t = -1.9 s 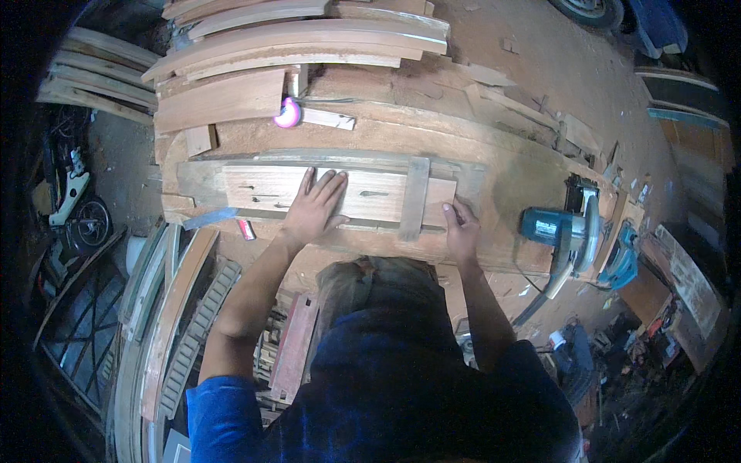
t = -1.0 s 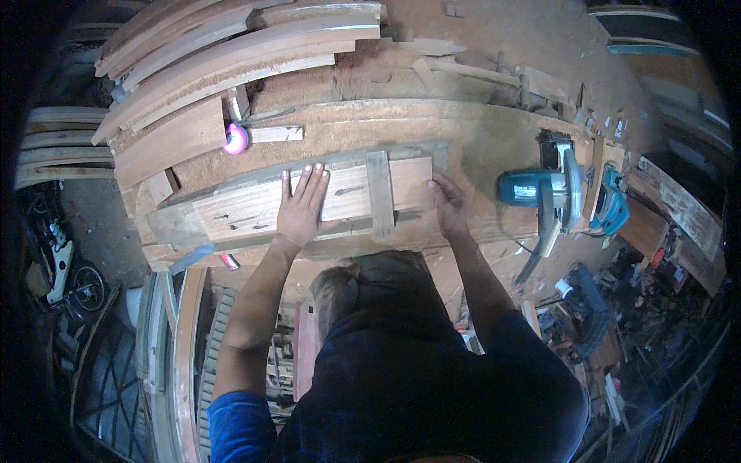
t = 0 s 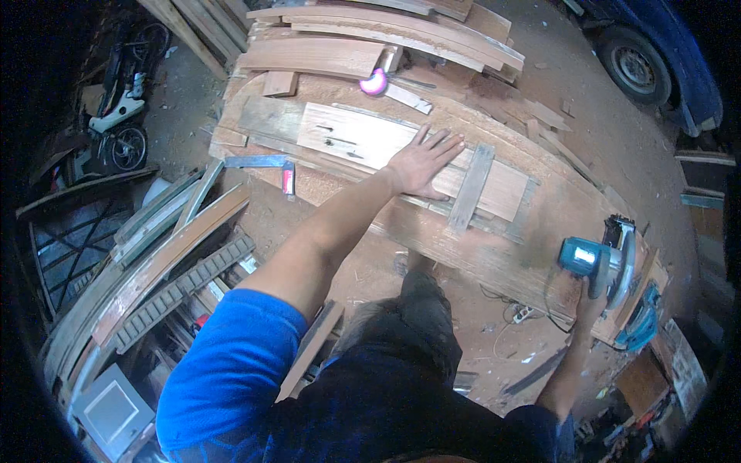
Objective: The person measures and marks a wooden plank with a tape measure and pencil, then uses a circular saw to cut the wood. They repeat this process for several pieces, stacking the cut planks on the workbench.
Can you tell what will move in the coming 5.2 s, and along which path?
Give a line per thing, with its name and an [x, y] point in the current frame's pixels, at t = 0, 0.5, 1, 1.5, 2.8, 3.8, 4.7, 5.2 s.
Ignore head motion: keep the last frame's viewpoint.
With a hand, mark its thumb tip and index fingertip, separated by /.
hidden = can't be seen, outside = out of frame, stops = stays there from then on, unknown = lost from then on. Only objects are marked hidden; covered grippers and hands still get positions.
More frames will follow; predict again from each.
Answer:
teal circular saw: [600, 259] [586, 292] [505, 272] [497, 274] [499, 255] [510, 229] [525, 199] [576, 236]
right hand: [586, 280]/[597, 276] [595, 321]/[598, 309] [512, 307]/[519, 292] [495, 313]/[505, 298] [502, 289]/[511, 279] [520, 269]/[527, 257] [545, 234]/[546, 215] [582, 264]/[586, 251]

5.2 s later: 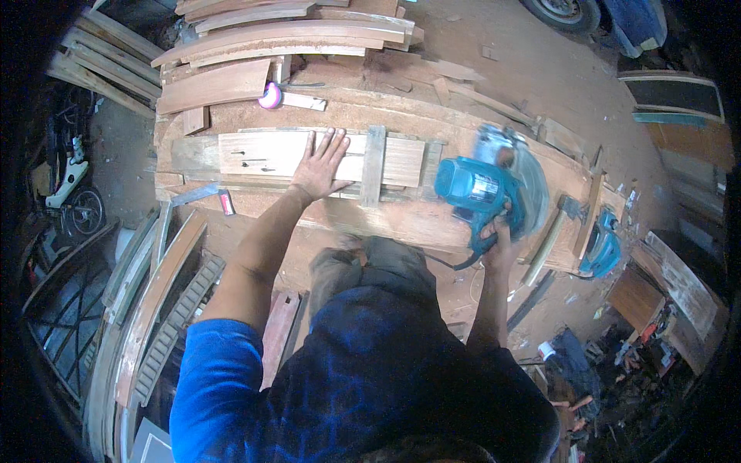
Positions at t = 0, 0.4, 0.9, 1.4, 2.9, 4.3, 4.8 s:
light wooden plank with dark knots: [321, 156] [325, 151] [315, 151] [317, 150] [249, 165] [134, 146] [174, 159]
teal circular saw: [491, 190] [512, 221] stops
left hand: [352, 184]/[344, 139] [335, 181]/[337, 144] [283, 210]/[270, 191] [263, 235]/[250, 224] [281, 180]/[267, 164] unknown
right hand: [498, 217]/[503, 203] [486, 232]/[503, 226] [467, 227]/[488, 218] [406, 169]/[404, 166] [328, 157]/[321, 155] [268, 205]/[270, 137] [290, 200]/[288, 189]

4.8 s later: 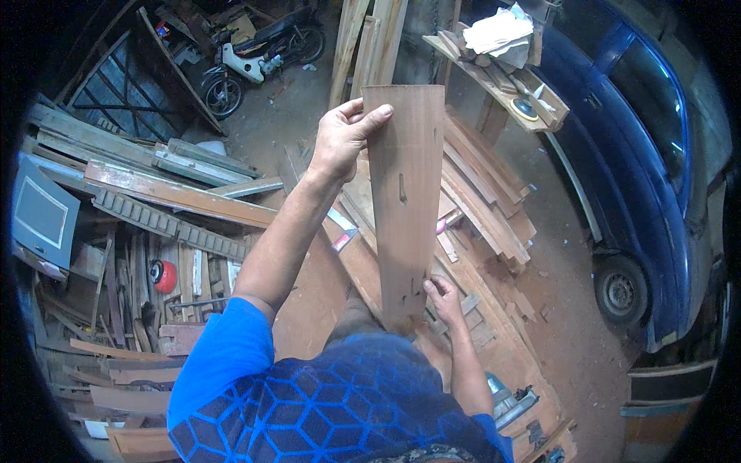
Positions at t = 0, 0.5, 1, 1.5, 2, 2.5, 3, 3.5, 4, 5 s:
light wooden plank with dark knots: [404, 194] [404, 199] [417, 182] [406, 171] [421, 196] [398, 249] [405, 261] [426, 279] [435, 288] [430, 285]
left hand: [387, 110]/[383, 102] [376, 114]/[372, 113] [430, 209]/[400, 179] [404, 157]/[400, 161] [399, 214]/[413, 165] [387, 261]/[422, 254] [367, 232]/[393, 204] [374, 243]/[402, 214] [387, 255]/[411, 227] [428, 309]/[452, 287]
right hand: [426, 284]/[423, 278] [430, 287]/[430, 283] [414, 275]/[430, 270] [417, 245]/[419, 239] [378, 238]/[385, 237] [421, 327]/[420, 328] [441, 336]/[444, 337] [462, 336]/[464, 338] stops

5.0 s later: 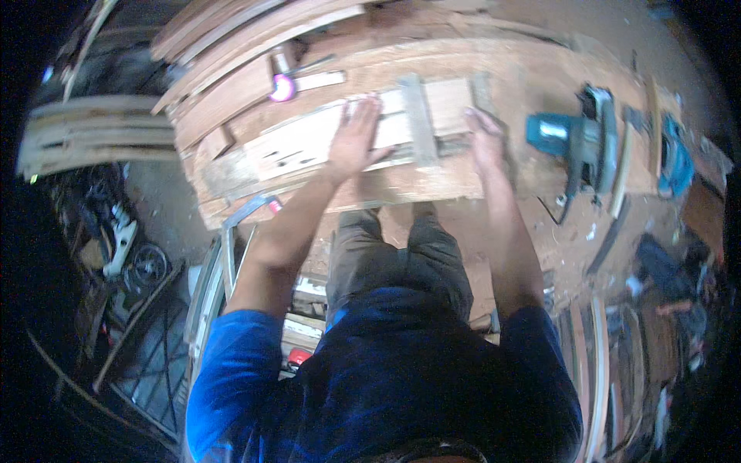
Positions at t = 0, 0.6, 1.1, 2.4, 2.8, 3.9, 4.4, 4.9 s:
light wooden plank with dark knots: [361, 130] [362, 126] [380, 228] [366, 125] [367, 124] [355, 121] [358, 118] [370, 124]
teal circular saw: [579, 139] [579, 139] [590, 187] [488, 188] [489, 180] [491, 188] [496, 192] [488, 188]
left hand: [395, 146]/[377, 99] [398, 141]/[383, 92] outside [396, 141]/[394, 91] [397, 143]/[393, 89] [339, 153]/[303, 116] [341, 149]/[310, 112] [401, 142]/[395, 90]
right hand: [467, 113]/[468, 108] [556, 164]/[577, 157] [598, 211]/[606, 199] [510, 222]/[515, 208] [509, 215]/[515, 201] [517, 230]/[517, 205] [518, 231]/[521, 207] [512, 222]/[513, 202]

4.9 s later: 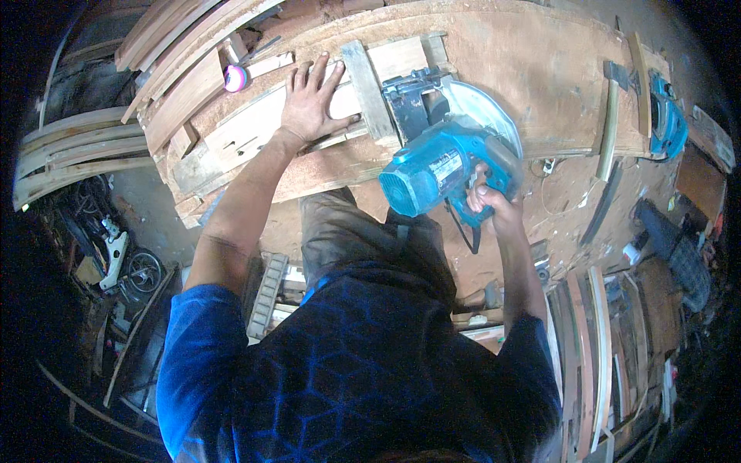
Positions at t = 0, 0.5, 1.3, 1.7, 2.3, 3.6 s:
light wooden plank with dark knots: [315, 101] [319, 95] [321, 99] [320, 102] [322, 109] [318, 119]
teal circular saw: [449, 153] [448, 154] [450, 149] [449, 143] [452, 136] [447, 115]
left hand: [355, 116]/[342, 63] [352, 117]/[341, 66] [354, 123]/[345, 69] [356, 125]/[345, 70] [358, 129]/[347, 74] [358, 136]/[349, 83]
right hand: [481, 189]/[480, 166] [474, 193]/[477, 176] [477, 191]/[480, 174] [479, 189]/[481, 169] [482, 182]/[484, 165] [485, 157]/[482, 135]

